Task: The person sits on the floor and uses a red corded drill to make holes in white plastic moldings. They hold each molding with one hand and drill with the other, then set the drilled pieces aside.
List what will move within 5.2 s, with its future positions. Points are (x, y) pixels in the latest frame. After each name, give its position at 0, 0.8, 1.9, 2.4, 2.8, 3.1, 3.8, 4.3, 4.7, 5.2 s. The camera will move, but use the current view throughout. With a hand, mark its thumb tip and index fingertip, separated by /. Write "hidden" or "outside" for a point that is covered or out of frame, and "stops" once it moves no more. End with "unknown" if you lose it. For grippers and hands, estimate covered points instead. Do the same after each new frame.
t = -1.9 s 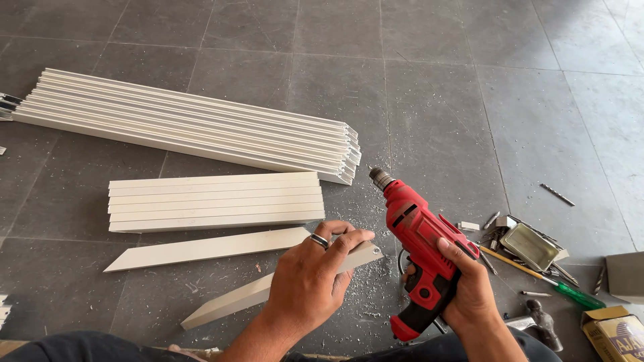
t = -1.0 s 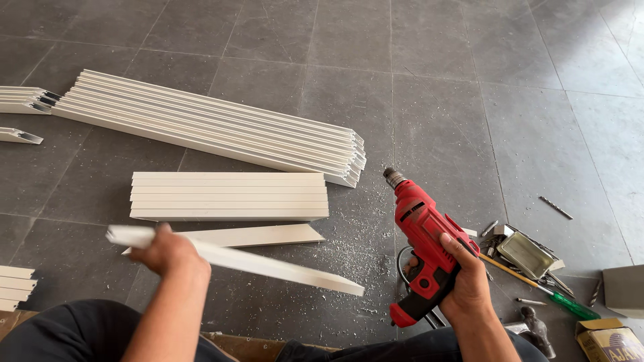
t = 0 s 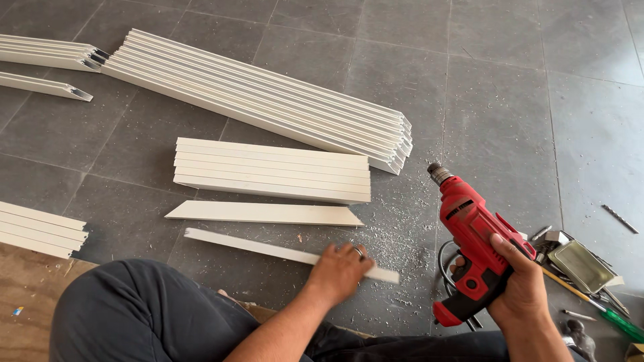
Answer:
red corded drill: (476, 236) (486, 276) (456, 241) (427, 225) (461, 257) (470, 269) (477, 274) (471, 270) stops
short white plastic molding: (289, 254) (274, 253) (271, 250) (266, 243) (272, 248) (277, 253) stops
left hand: (361, 273)/(373, 261) (379, 265)/(376, 248) (379, 260)/(373, 240) (374, 256)/(364, 235) (378, 261)/(373, 245) (383, 266)/(380, 254) (382, 267)/(383, 263) stops
right hand: (495, 237)/(479, 226) (491, 298)/(486, 250) (425, 239)/(437, 232) (392, 225)/(415, 222) (462, 288)/(448, 237) (480, 305)/(461, 251) (490, 310)/(469, 253) (481, 302)/(465, 253) (483, 299)/(461, 249) (485, 302)/(466, 252)

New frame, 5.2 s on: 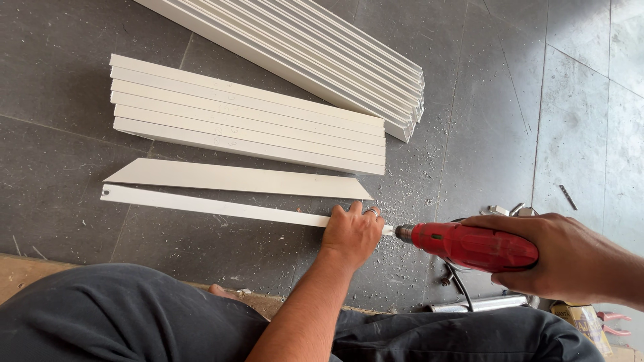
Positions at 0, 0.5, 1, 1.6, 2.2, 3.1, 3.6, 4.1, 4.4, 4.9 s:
red corded drill: (476, 246) (475, 245) (471, 246) (458, 247) (535, 194) (461, 205) (450, 205) (446, 194) stops
short white plastic molding: (249, 212) (250, 211) (253, 210) (257, 208) (259, 205) (172, 194) outside outside outside outside
left hand: (367, 232)/(366, 227) (365, 233)/(366, 225) (368, 230)/(369, 224) (369, 225)/(371, 222) (364, 226)/(365, 207) (217, 198)/(229, 191) outside outside (188, 168)/(186, 159) (295, 173)/(294, 145)
right hand: (491, 282)/(469, 229) (491, 279)/(465, 225) (494, 282)/(458, 223) (490, 279)/(446, 227) (542, 241)/(522, 165) (469, 203)/(461, 193) (452, 204)/(449, 194) (447, 196)/(444, 188) (447, 191)/(444, 183) (452, 193)/(442, 183)

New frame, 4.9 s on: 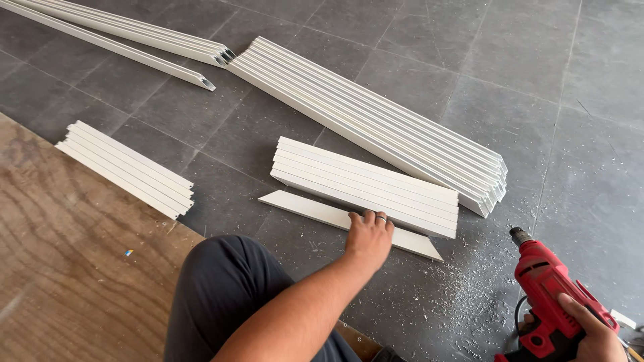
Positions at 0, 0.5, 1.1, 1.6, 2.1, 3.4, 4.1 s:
red corded drill: (555, 300) (541, 288) (544, 284) (553, 303) (587, 344) (585, 346) (569, 316)
short white plastic molding: (345, 221) (357, 246) (359, 252) (347, 254) (342, 258) stops
left hand: (384, 237)/(387, 215) (379, 254)/(396, 239) (403, 277)/(400, 261) (409, 285)/(417, 255) (424, 293)/(426, 275) (475, 310)/(478, 263) (428, 295)/(429, 274)
right hand: (558, 293)/(549, 283) (542, 279)/(536, 271) (545, 275)/(537, 266) (559, 300)/(553, 292) outside/(589, 320) outside/(580, 328) (543, 310)/(551, 298)

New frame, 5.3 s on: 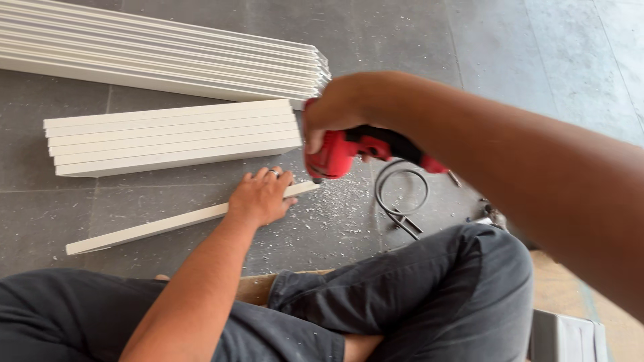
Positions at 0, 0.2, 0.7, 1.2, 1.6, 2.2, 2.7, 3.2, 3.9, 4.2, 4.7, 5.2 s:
red corded drill: (342, 146) (339, 149) (379, 165) (409, 180) (408, 185) (409, 187) (404, 186) (400, 186) (401, 186) (403, 189) (401, 189) (394, 188)
short white plastic molding: (196, 216) (193, 217) (194, 218) (201, 215) (197, 208) (194, 201) (194, 201) (192, 197) (194, 197) (196, 194) (197, 187) (200, 180)
left hand: (296, 200)/(288, 182) (292, 201)/(282, 184) (298, 202)/(293, 184) (301, 198)/(310, 192) (305, 201)/(314, 192) stops
right hand: (312, 154)/(334, 144) (308, 154)/(323, 146) (359, 180)/(354, 157) (417, 208)/(398, 165) (417, 212)/(398, 171) (421, 216)/(398, 170) (416, 211)/(391, 167) (416, 210)/(388, 169) (416, 210)/(385, 169) (417, 215)/(389, 170) (414, 215)/(390, 172) (409, 215)/(382, 170)

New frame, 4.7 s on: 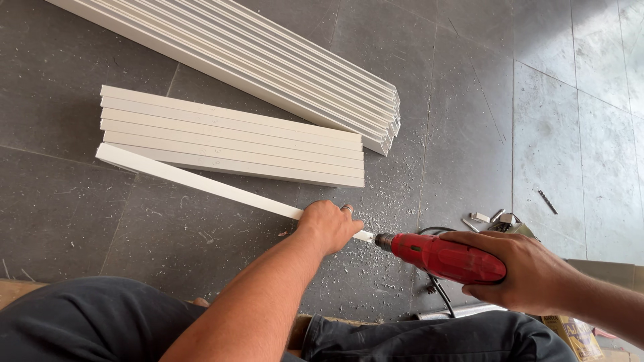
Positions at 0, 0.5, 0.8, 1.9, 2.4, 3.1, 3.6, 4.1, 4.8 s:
red corded drill: (450, 258) (445, 257) (442, 256) (461, 248) (455, 227) (441, 226) (434, 223) (433, 218) (437, 222)
short white plastic molding: (238, 195) (241, 187) (242, 185) (241, 188) (227, 211) (228, 226) (312, 143) (208, 213) (219, 216)
left hand: (337, 230)/(348, 225) (337, 227)/(347, 223) (336, 225)/(348, 222) (329, 222)/(344, 218) (324, 231)/(323, 208) (299, 229)/(352, 213) (286, 177)/(277, 159) (212, 198)/(172, 216) (323, 228)/(338, 212)
right hand: (460, 291)/(440, 236) (455, 290)/(435, 233) (452, 291)/(431, 233) (480, 282)/(445, 222) (452, 231)/(456, 209) (450, 221)/(440, 214) (441, 214)/(435, 208) (441, 212)/(434, 207) (442, 221)/(436, 212)

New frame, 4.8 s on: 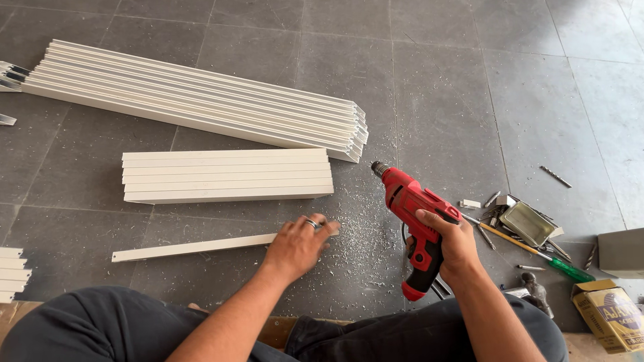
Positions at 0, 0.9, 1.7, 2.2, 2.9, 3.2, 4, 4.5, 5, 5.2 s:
red corded drill: (419, 216) (414, 220) (413, 224) (412, 224) (447, 222) (428, 238) (428, 235) (435, 233) (431, 225) (424, 219)
short white plastic molding: (226, 243) (233, 268) (233, 268) (236, 267) (235, 230) (237, 232) stops
left hand: (322, 242)/(334, 225) (321, 247)/(342, 228) (322, 250)/(343, 227) (331, 251)/(344, 229) (338, 240)/(331, 221) (344, 239)/(340, 224) (365, 245)/(358, 202) (376, 239)/(364, 213) (350, 243)/(343, 210) (346, 237)/(341, 222)
right hand: (419, 214)/(420, 208) (415, 219)/(416, 212) (412, 222)/(414, 215) (412, 221)/(412, 217) (458, 244)/(449, 205) (434, 259)/(424, 216) (433, 260)/(425, 218) (440, 252)/(433, 217) (437, 245)/(430, 208) (429, 240)/(423, 200)

